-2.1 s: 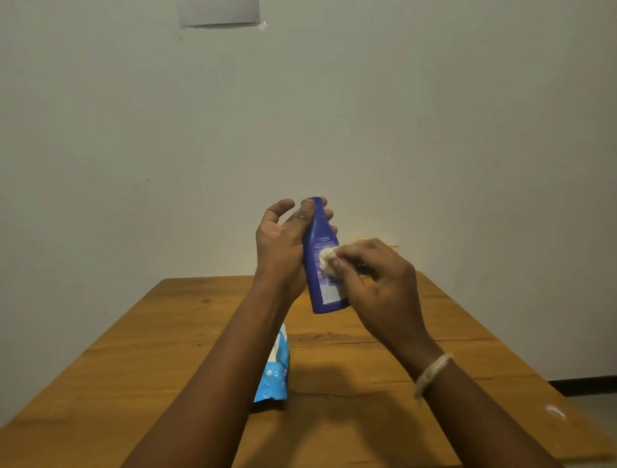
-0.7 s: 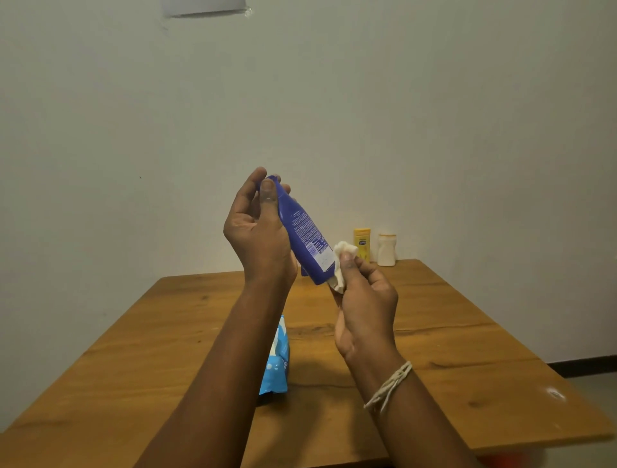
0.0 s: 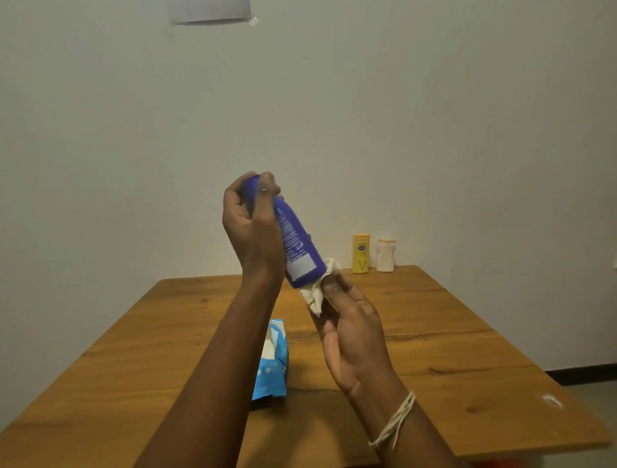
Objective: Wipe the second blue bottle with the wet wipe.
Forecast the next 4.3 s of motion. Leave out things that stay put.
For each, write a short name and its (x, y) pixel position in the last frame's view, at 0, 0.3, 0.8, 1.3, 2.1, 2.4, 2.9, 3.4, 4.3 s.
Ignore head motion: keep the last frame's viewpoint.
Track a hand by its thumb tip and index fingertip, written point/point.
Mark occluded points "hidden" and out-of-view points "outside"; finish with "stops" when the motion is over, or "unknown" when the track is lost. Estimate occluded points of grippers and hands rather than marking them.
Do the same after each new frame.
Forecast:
blue bottle: (292, 236) (287, 248) (281, 248) (262, 255) hidden (337, 237) (302, 249) hidden hidden
white wet wipe: (317, 289) (309, 280) (298, 286) (317, 278) (333, 256) (324, 231) (303, 223) (315, 230) (332, 240)
left hand: (268, 180)/(256, 180) (281, 197)/(299, 185) (273, 200)/(297, 187) (253, 210)/(278, 192) (309, 218)/(324, 210) (294, 210)/(313, 200) (280, 216)/(311, 195) (298, 214)/(319, 198) (333, 248)/(330, 217)
right hand: (325, 278)/(325, 264) (314, 284)/(309, 264) (304, 291)/(303, 271) (323, 282)/(321, 264) (336, 257)/(337, 248) (329, 233)/(330, 226) (306, 223)/(311, 214) (318, 229)/(317, 224) (340, 234)/(336, 229)

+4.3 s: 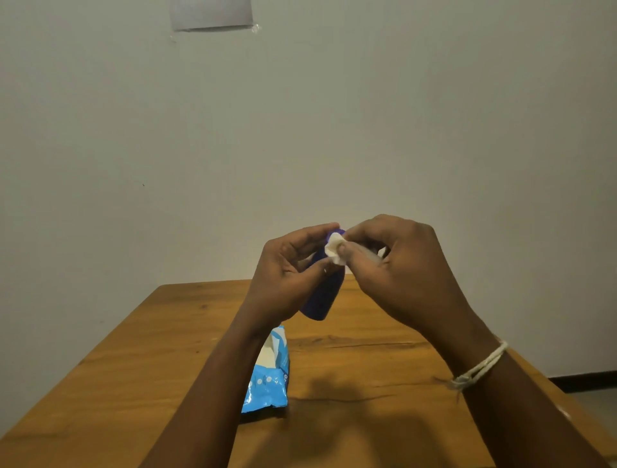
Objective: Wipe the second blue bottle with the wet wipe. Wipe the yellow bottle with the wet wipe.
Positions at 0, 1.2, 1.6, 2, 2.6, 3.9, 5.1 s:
white wet wipe: (335, 248) (388, 281) (390, 281) (397, 277) (414, 277) (359, 260) (339, 236)
yellow lotion bottle: (362, 255) (362, 255) (362, 255) (362, 255) (369, 252) (350, 308) (365, 298)
left hand: (336, 256)/(333, 225) (334, 250)/(330, 238) (336, 250)/(329, 236) (356, 238)/(353, 227) (371, 253)/(373, 238) (356, 275)/(340, 237) (327, 248)/(345, 231)
right hand: (344, 242)/(339, 236) (388, 280)/(387, 275) (390, 280)/(389, 276) (398, 275)/(396, 273) (414, 275)/(413, 272) (365, 254)/(357, 246) (346, 236)/(344, 226)

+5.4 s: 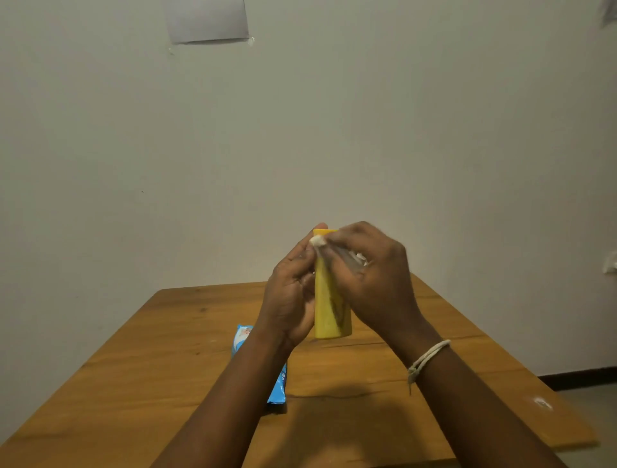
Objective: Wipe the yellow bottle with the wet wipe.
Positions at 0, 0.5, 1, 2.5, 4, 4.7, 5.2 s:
white wet wipe: (319, 241) (323, 235) (308, 241) (334, 233) (317, 330) (314, 254) (324, 225)
yellow lotion bottle: (331, 287) (326, 280) (316, 281) (325, 269) (304, 286) (320, 289) (327, 296)
left hand: (313, 251)/(329, 234) (309, 241)/(324, 227) (303, 240)/(315, 222) (298, 228)/(315, 213) (287, 240)/(313, 233) (286, 229)/(338, 233) (296, 241)/(331, 226)
right hand: (326, 245)/(323, 235) (329, 230)/(326, 222) (312, 241)/(308, 233) (340, 232)/(338, 222) (318, 333)/(313, 315) (322, 259)/(322, 246) (334, 229)/(332, 213)

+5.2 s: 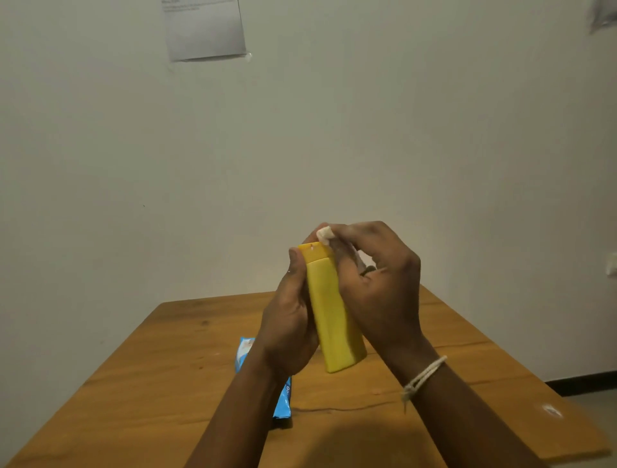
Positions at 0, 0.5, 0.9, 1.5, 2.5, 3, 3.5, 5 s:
white wet wipe: (326, 235) (298, 255) (301, 269) (345, 280) (330, 297) (350, 262) (328, 276) (292, 328)
yellow lotion bottle: (331, 307) (315, 302) (318, 307) (317, 295) (300, 275) (296, 273) (314, 289) (285, 273)
left hand: (298, 252)/(332, 236) (288, 245)/(321, 228) (284, 246)/(323, 225) (292, 229)/(331, 229) (265, 231)/(292, 239) (249, 243)/(277, 238) (288, 236)/(318, 239) (237, 230)/(280, 228)
right hand: (336, 239)/(333, 223) (307, 268)/(302, 246) (322, 274)/(307, 257) (350, 284)/(347, 268) (337, 296)/(332, 282) (359, 269)/(361, 255) (336, 275)/(330, 262) (301, 339)/(294, 318)

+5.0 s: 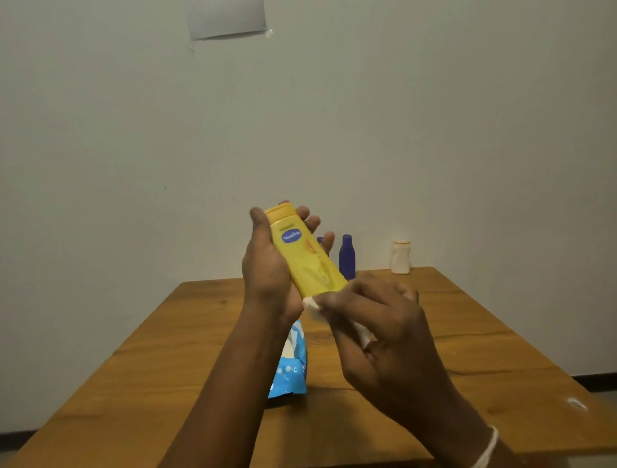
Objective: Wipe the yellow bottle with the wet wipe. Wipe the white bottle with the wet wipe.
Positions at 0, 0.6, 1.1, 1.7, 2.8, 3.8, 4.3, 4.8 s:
white wet wipe: (312, 306) (357, 279) (367, 242) (369, 241) (374, 301) (427, 299) (442, 299) (454, 287)
yellow lotion bottle: (305, 254) (297, 269) (353, 285) (353, 288) (345, 262) (374, 254) (378, 257) (376, 250)
left hand: (259, 209)/(300, 208) (242, 236)/(291, 229) (320, 231)/(351, 232) (337, 236)/(349, 241) (314, 240)/(317, 245) (368, 241)/(368, 236) (379, 248)/(376, 235) (404, 247)/(404, 240)
right hand: (322, 317)/(315, 296) (360, 280)/(365, 270) (363, 250)/(358, 239) (375, 242)/(375, 228) (376, 294)/(379, 290) (424, 299)/(427, 293) (439, 300)/(443, 293) unknown

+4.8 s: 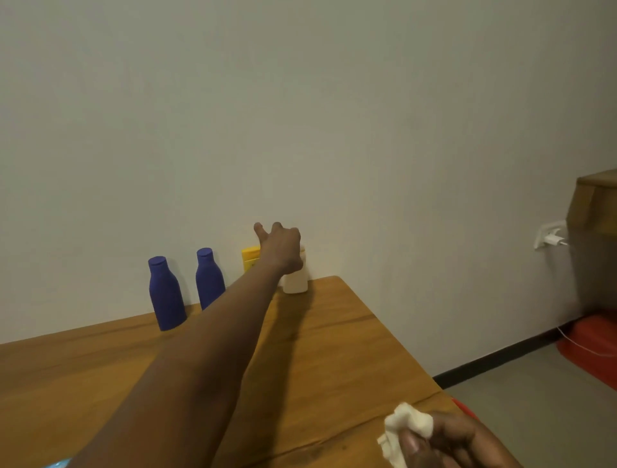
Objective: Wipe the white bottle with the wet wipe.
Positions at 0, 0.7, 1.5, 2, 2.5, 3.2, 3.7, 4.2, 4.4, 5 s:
white wet wipe: (349, 408) (399, 431) hidden hidden hidden hidden hidden hidden hidden hidden
white bottle: (296, 273) (293, 355) hidden hidden hidden hidden hidden outside outside outside
left hand: (295, 258)/(294, 246) (306, 386)/(308, 337) unknown

